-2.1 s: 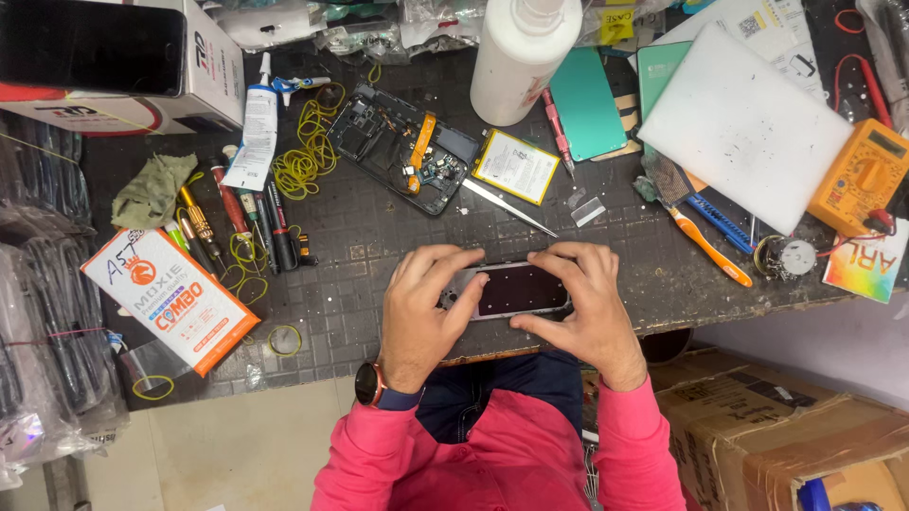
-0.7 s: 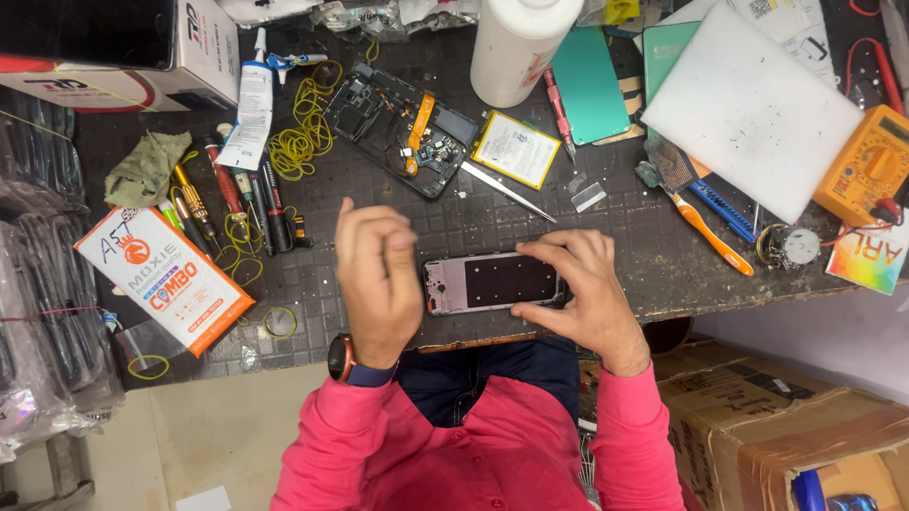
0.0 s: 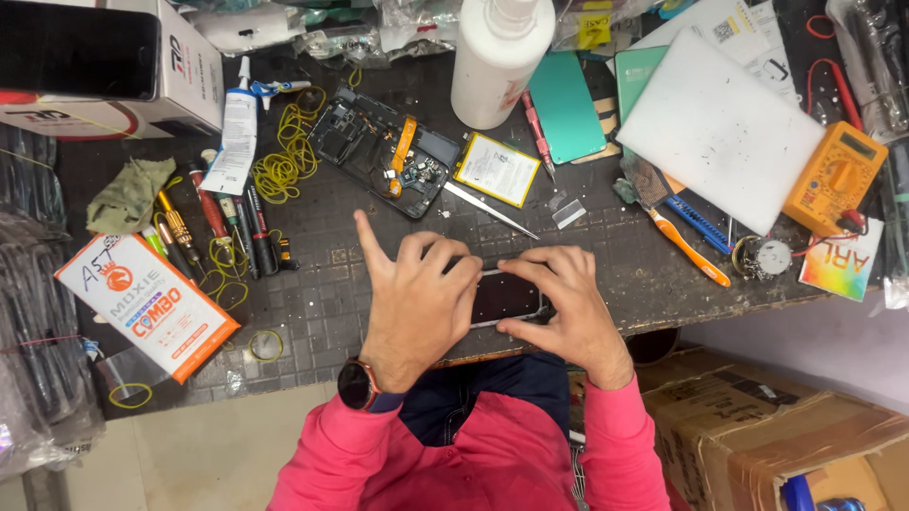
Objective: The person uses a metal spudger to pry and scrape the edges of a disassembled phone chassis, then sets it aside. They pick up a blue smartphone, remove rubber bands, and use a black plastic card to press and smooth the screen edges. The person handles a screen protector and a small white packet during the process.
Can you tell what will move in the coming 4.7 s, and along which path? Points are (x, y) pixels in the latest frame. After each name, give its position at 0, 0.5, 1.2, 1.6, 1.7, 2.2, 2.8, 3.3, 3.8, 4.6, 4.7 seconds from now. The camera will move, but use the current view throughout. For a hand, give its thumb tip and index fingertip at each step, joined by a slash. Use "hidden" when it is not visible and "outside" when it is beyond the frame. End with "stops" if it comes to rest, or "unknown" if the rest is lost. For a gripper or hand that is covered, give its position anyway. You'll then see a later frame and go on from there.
silver and black phone chassis: (490, 297) (485, 304) (489, 311) (468, 314) (450, 302) (459, 297) (470, 287) (477, 278) (473, 281) stops
thin metal prying tweezers: (490, 210) (490, 210) (490, 210) (490, 210) (490, 210) (475, 219) (536, 275) (559, 318) (557, 346) (531, 374) (529, 370)
left hand: (474, 278)/(474, 267) (467, 271)/(465, 277) (482, 307)/(462, 271) (460, 315)/(446, 301) (444, 302)/(428, 292) (456, 295)/(440, 284) (469, 282)/(450, 275) (476, 275)/(458, 268) (476, 276)/(456, 273) (485, 283)/(466, 269) (484, 283)/(466, 269)
right hand: (498, 329)/(505, 265) (502, 334)/(504, 272) (504, 339)/(503, 279) (545, 311)/(555, 261) (548, 282)/(557, 252) (511, 241)/(512, 223) (546, 312)/(545, 287) (571, 342)/(570, 315) (541, 341)/(545, 332) (523, 343)/(529, 343) (520, 338)/(524, 338)

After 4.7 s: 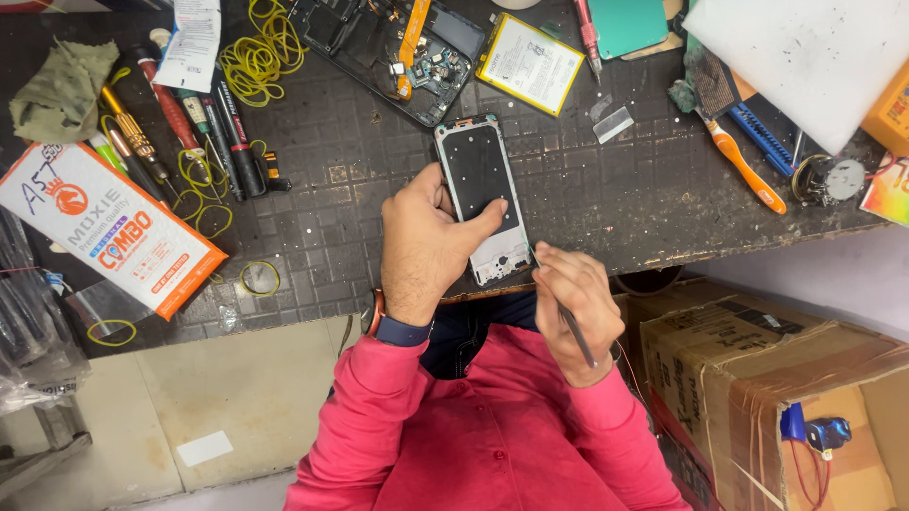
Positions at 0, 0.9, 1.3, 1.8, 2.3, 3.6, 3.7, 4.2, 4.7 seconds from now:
thin metal prying tweezers: (565, 309) (582, 306) (577, 302) (578, 289) (629, 265) (593, 308) (590, 309) (580, 317) (582, 310)
right hand: (536, 265)/(543, 265) (547, 271)/(548, 265) (539, 258)/(541, 253) (539, 250)/(537, 246) (581, 260)/(581, 242) (557, 279)/(565, 276) (558, 280)/(565, 276) (546, 279)/(559, 279) (548, 271)/(554, 268)

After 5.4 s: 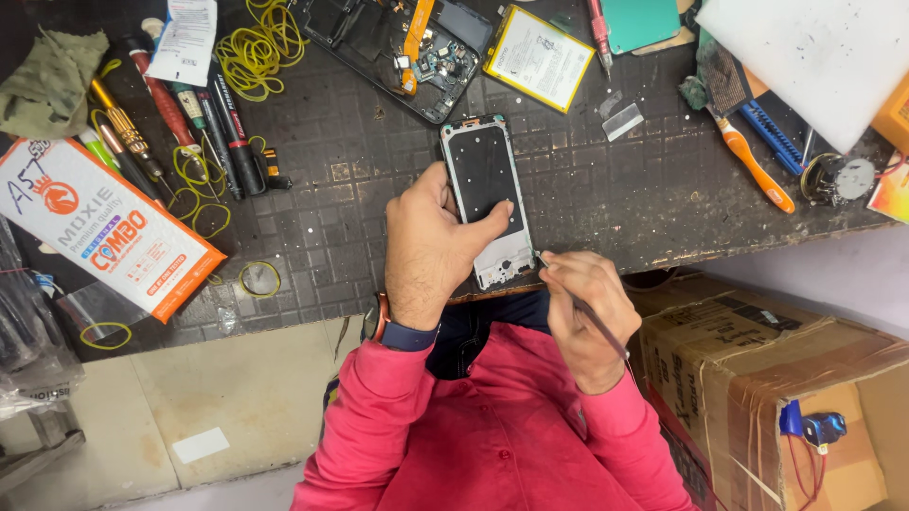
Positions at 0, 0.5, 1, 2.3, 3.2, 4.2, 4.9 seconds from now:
thin metal prying tweezers: (582, 307) (584, 289) (579, 265) (591, 254) (600, 252) (582, 269) (588, 255)
right hand: (546, 268)/(555, 267) (544, 248)/(552, 248) (541, 235)/(546, 231) (536, 225)/(544, 222) (558, 234)/(574, 228) (541, 238)/(555, 236) (543, 228)/(555, 227)

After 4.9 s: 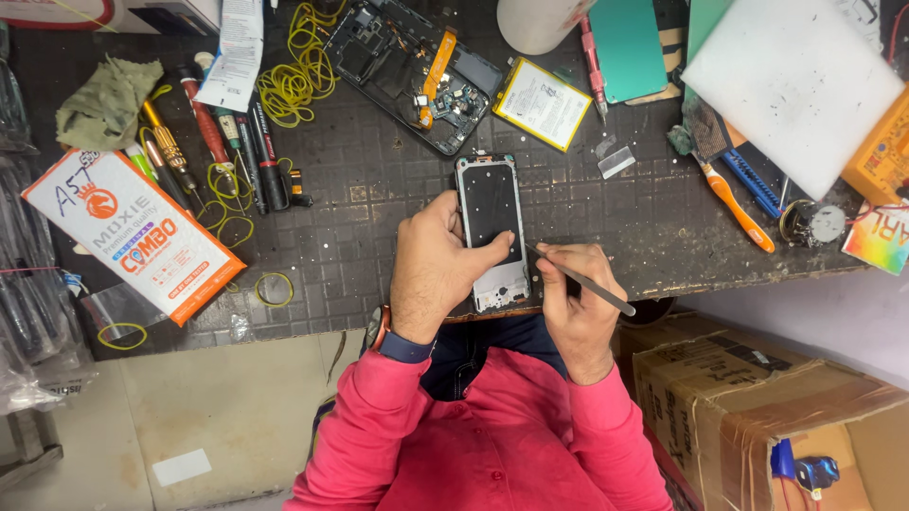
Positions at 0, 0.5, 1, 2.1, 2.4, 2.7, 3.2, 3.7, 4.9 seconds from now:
silver and black phone chassis: (493, 231) (495, 232) (490, 231) (493, 231) (501, 230) (502, 228) (509, 222) (507, 224) (570, 212)
thin metal prying tweezers: (584, 281) (584, 280) (573, 250) (593, 251) (591, 238) (573, 235) (586, 234) (573, 242) (638, 243)
left hand: (508, 235)/(484, 219) (509, 236)/(484, 218) (505, 234)/(483, 218) (509, 235)/(482, 219) (501, 227)/(480, 212) (499, 244)/(483, 208) (506, 258)/(485, 216) (505, 255)/(484, 220) outside
right hand: (542, 256)/(554, 255) (544, 254)/(554, 253) (538, 235)/(543, 229) (558, 242)/(561, 242) (558, 255)/(554, 245) (482, 303)/(542, 217) (495, 278)/(550, 214) (493, 278)/(545, 212) (546, 258)/(609, 213)

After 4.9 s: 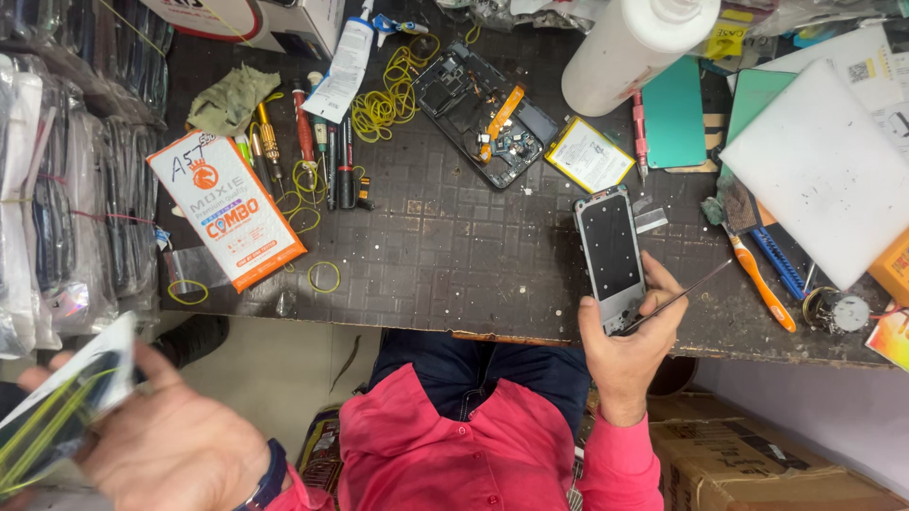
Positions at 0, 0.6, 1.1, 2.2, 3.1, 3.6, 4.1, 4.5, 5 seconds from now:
silver and black phone chassis: (612, 261) (595, 258) (633, 259) (631, 261) (610, 271) (581, 283) (579, 270) stops
thin metal prying tweezers: (673, 298) (639, 305) (694, 307) (690, 312) (684, 313) (709, 350) (664, 351) (653, 354) (669, 344)
smartphone rubber-banded to a white paper packet: (60, 409) (226, 369) (426, 281) (427, 256) (430, 263) stops
left hand: (90, 491)/(30, 397) (251, 368)/(201, 299) (421, 272)/(432, 238) (412, 284)/(418, 256) (580, 333)/(557, 264) (578, 288)/(594, 260) (580, 277)/(570, 267) (581, 273)/(570, 264) (588, 274)/(573, 258)
right hand: (585, 300)/(649, 266) (574, 296)/(626, 299) (600, 295)/(658, 290) (595, 303)/(662, 277) (590, 320)/(644, 314) (691, 352)/(667, 346) (625, 335)/(633, 325) (619, 331)/(630, 328) (627, 322)/(642, 317)

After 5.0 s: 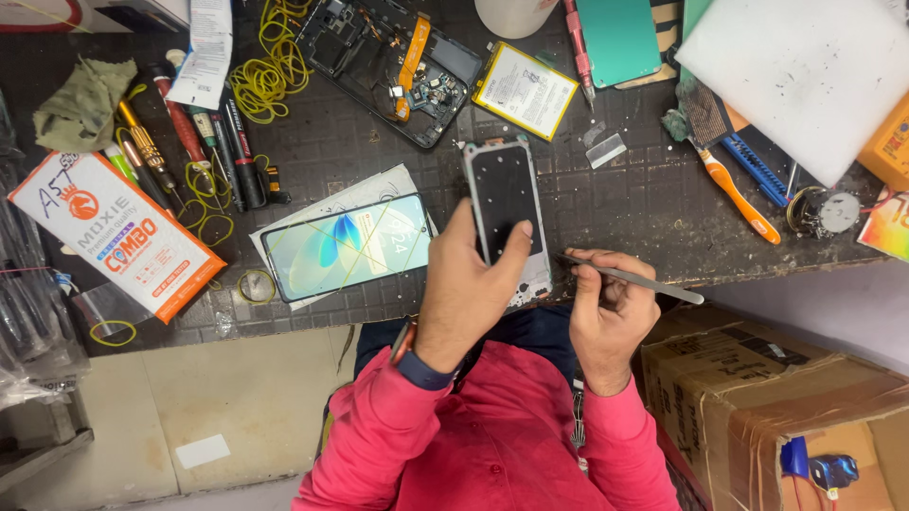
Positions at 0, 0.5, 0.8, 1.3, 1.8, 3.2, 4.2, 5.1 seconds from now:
silver and black phone chassis: (507, 219) (391, 89) (398, 73) (402, 65) (406, 57) (342, 19) stops
thin metal prying tweezers: (631, 278) (630, 279) (630, 281) (626, 281) (628, 279) (572, 118) (458, 51) (403, 22)
smartphone rubber-banded to a white paper packet: (347, 247) (347, 247) (347, 247) (347, 247) (347, 247) (344, 242) (377, 252) (384, 239)
yellow-edged white phone battery: (524, 91) (524, 91) (524, 91) (524, 91) (524, 91) (524, 91) (402, 128) (325, 5)
left hand: (524, 224)/(508, 207) (432, 123)/(366, 69) (463, 105)/(327, 70) (474, 125)/(341, 43) (483, 119)/(387, 53) (363, 305)/(309, 201) (386, 295)/(345, 215) (396, 279)/(345, 207)
right hand: (584, 261)/(599, 254) (581, 262)/(600, 255) (581, 263)/(599, 256) (580, 263)/(597, 258) (582, 261)/(598, 256) (545, 163)/(577, 145) (391, 153)/(444, 83) (391, 101)/(415, 18)

